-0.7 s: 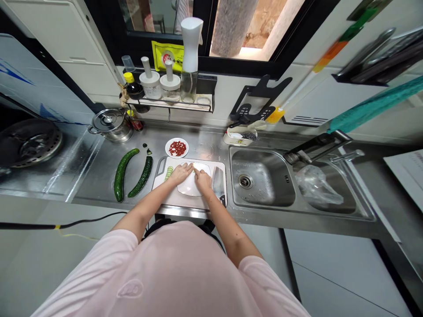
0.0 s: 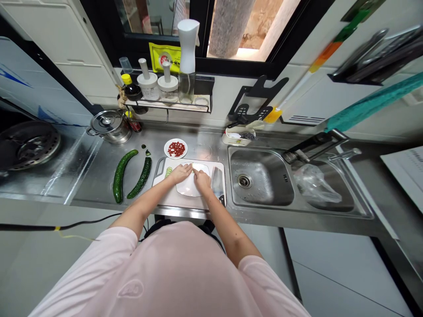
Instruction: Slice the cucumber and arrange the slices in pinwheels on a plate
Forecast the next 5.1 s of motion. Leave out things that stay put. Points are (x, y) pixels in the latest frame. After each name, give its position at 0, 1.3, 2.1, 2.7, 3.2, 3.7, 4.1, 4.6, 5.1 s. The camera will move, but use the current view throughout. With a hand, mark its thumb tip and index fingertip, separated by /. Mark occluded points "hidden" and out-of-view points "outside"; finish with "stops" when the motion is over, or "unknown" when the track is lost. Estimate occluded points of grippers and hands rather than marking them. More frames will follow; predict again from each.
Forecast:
thin cucumber slice: hidden hidden hidden (164, 184) (164, 184) (169, 180) (182, 176) (186, 176) (188, 175)
left hand: (186, 173)/(193, 168) (187, 172)/(193, 168) (166, 182)/(168, 178) (164, 186)/(161, 184) (165, 184)/(163, 184) (169, 181)/(166, 180) (181, 177)/(178, 174) (186, 178)/(183, 174) (185, 172)/(190, 174)
right hand: (196, 174)/(193, 169) (195, 175)/(193, 171) (200, 188)/(197, 184) (201, 190)/(197, 186) (202, 191)/(198, 186) (202, 189)/(198, 185) (194, 176)/(192, 172) (189, 175)/(188, 177) (193, 172)/(192, 175)

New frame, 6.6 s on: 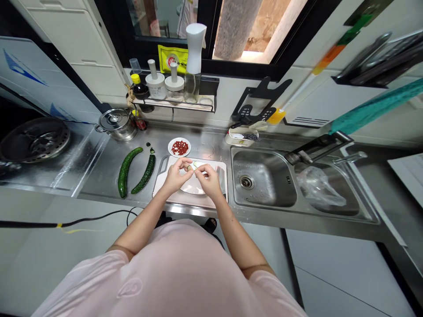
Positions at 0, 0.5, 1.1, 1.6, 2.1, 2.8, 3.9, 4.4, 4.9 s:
right hand: (197, 171)/(196, 174) (199, 167)/(198, 168) stops

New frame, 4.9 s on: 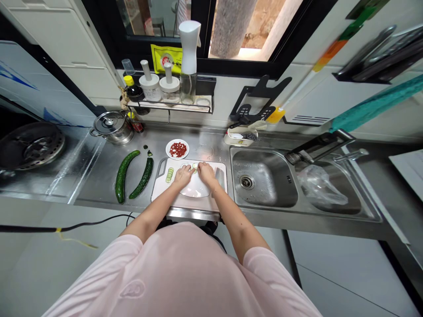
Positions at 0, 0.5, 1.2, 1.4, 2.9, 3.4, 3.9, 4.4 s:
left hand: (191, 173)/(196, 170) (192, 173)/(196, 169) (192, 171)/(193, 168) (192, 172)/(195, 169) (178, 172)/(180, 169) (163, 180)/(162, 178) (168, 182)/(165, 181) (167, 183)/(165, 182)
right hand: (199, 168)/(199, 167) (197, 169)/(198, 168) (197, 170)/(198, 169) (198, 169)/(199, 168) (212, 176)/(210, 176) (214, 182)/(213, 182) (213, 185)/(213, 184) (215, 187)/(215, 186)

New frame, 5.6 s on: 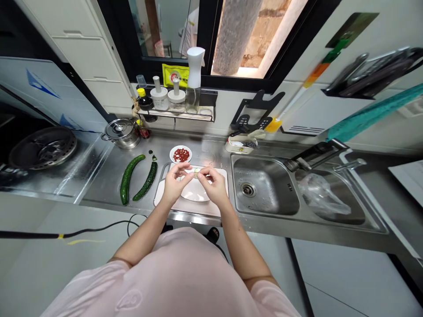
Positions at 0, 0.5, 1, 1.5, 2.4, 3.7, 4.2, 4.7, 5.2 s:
thin cucumber slice: (196, 174) (197, 176) (198, 174) (199, 174) (202, 175) (207, 181) stops
left hand: (192, 173)/(190, 167) (195, 171)/(197, 167) (197, 176)/(193, 163) (200, 177)/(195, 164) (204, 177)/(202, 170) (205, 183)/(208, 179) stops
right hand: (199, 174)/(199, 176) (202, 175)/(200, 176) (201, 181)/(199, 179) (202, 179)/(200, 181) (205, 179)/(205, 182) (211, 185)/(211, 186) stops

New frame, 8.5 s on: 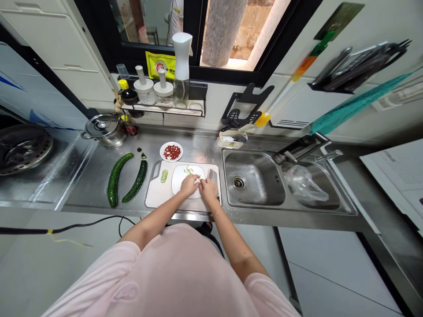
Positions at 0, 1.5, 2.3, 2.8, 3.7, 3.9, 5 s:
thin cucumber slice: hidden (163, 181) (162, 179) (166, 177) (182, 174) stops
left hand: (198, 183)/(200, 177) (161, 184)/(159, 181) (163, 181)/(160, 180) (167, 176)/(165, 175) (184, 177)/(178, 168) (178, 171)/(179, 167) (180, 174)/(177, 165)
right hand: (201, 184)/(201, 182) (203, 189)/(201, 186) (201, 192)/(199, 188) (199, 189)/(196, 186) (185, 173)/(184, 176) (188, 170)/(187, 173) (186, 175)/(185, 177)

